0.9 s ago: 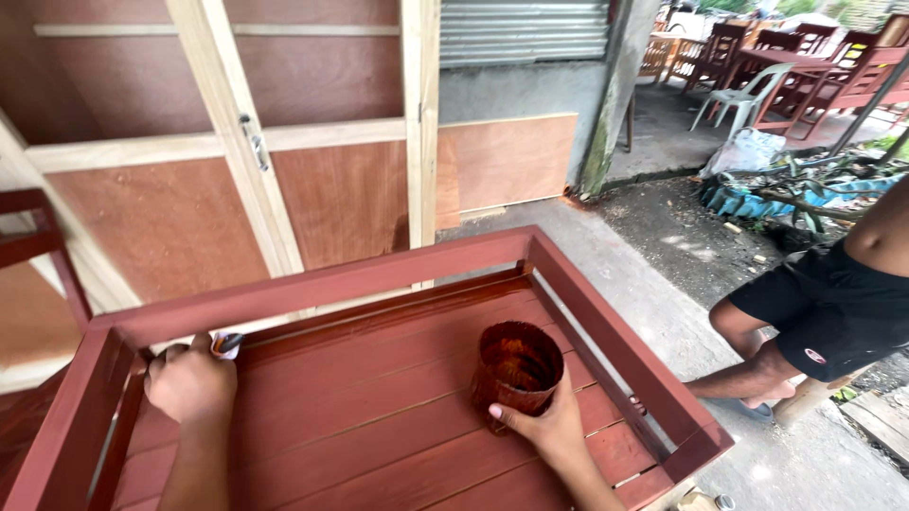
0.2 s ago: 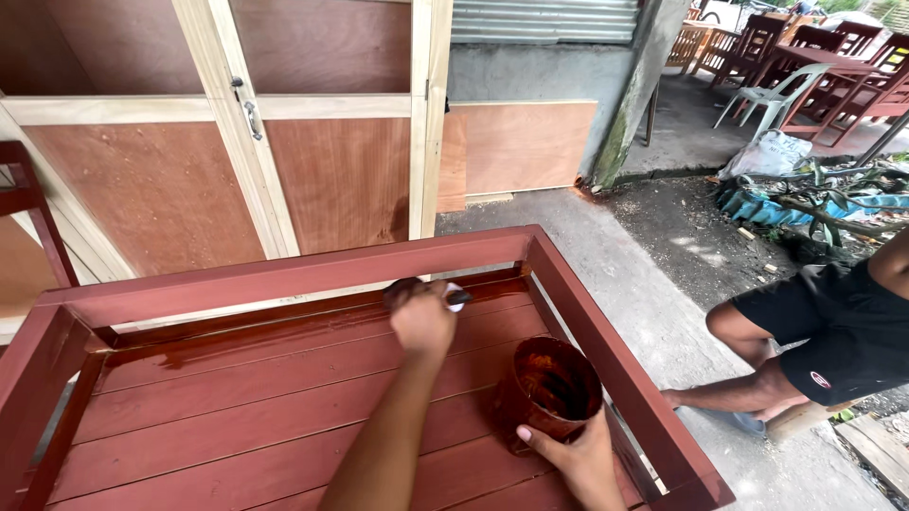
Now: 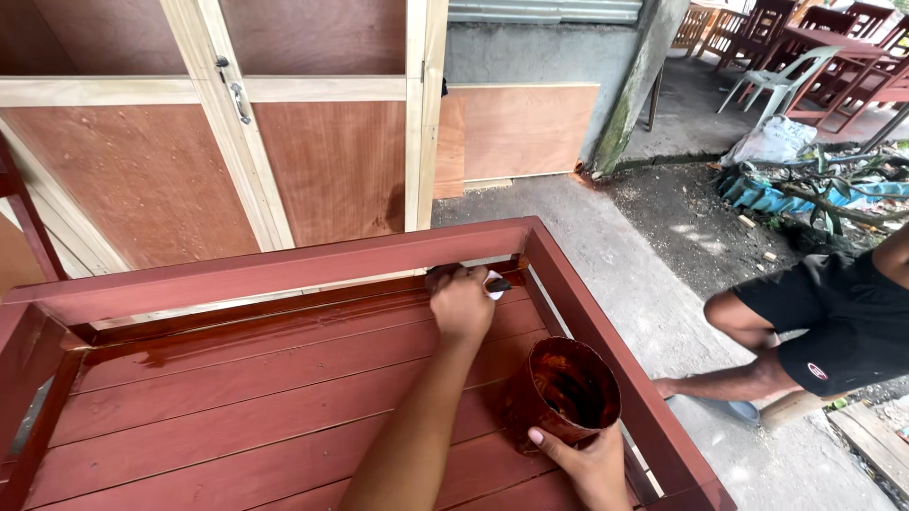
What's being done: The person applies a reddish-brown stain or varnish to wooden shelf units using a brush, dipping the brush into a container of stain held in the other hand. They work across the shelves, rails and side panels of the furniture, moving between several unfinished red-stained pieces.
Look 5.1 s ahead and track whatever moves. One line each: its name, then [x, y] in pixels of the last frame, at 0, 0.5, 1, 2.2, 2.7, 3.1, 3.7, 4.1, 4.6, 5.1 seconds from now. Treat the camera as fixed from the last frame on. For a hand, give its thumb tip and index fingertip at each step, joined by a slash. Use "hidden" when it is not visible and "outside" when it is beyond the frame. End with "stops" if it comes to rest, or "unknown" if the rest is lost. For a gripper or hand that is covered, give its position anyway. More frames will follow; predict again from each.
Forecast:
paint brush with white-wrapped handle: [470, 280] [524, 274] [343, 303] [387, 302] [134, 336] [378, 313] [145, 321] [266, 318] [321, 301] [432, 288]
reddish-brown stain container: [564, 393] [586, 415] [496, 377] [476, 374] [464, 375] [459, 369] [462, 368] [462, 359] [536, 382] [542, 365]
left hand: [480, 284]/[482, 277] [539, 273]/[536, 272] [360, 313]/[355, 297] [390, 306]/[390, 293] [153, 329]/[139, 332] [384, 317]/[376, 313] [146, 327]/[144, 321] [281, 315]/[268, 316] [328, 293]/[324, 290] [444, 293]/[440, 281]
right hand: [533, 432]/[572, 383] [553, 448]/[598, 393] [472, 422]/[502, 362] [449, 416]/[484, 357] [441, 417]/[478, 356] [438, 409]/[474, 346] [440, 403]/[481, 347] [438, 393]/[478, 336] [506, 413]/[550, 362] [519, 399]/[556, 346]

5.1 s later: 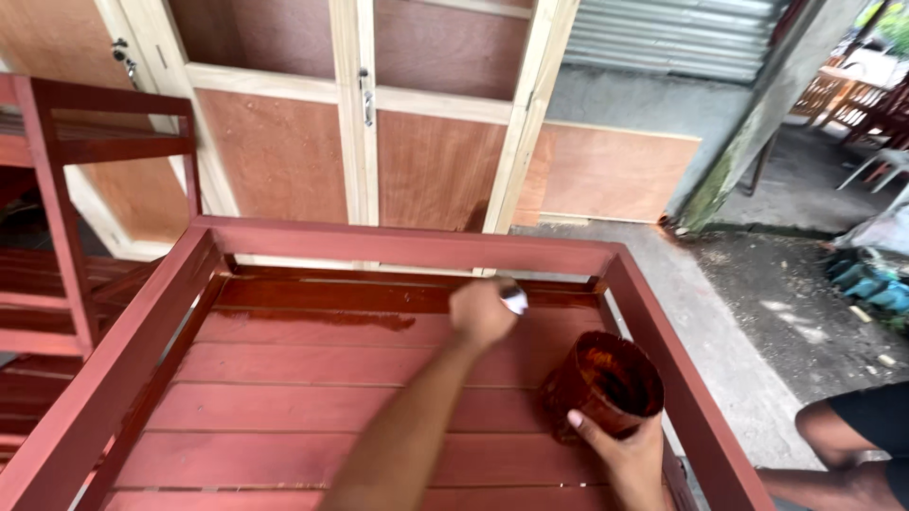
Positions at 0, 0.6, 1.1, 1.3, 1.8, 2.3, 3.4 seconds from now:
paint brush with white-wrapped handle: [506, 295] [264, 272] [426, 285] [535, 291] [416, 278] [581, 289] [587, 300]
reddish-brown stain container: [604, 387] [551, 383] [600, 399] [600, 405] [611, 419] [611, 430] [607, 420]
left hand: [516, 302]/[514, 290] [281, 287]/[267, 263] [431, 287]/[422, 280] [536, 296]/[537, 283] [422, 278]/[416, 261] [589, 300]/[578, 286] [587, 313]/[592, 296]
right hand: [575, 414]/[620, 373] [524, 413]/[567, 369] [567, 425]/[615, 386] [569, 431]/[617, 394] [578, 446]/[628, 404] [574, 462]/[629, 418] [573, 454]/[627, 403]

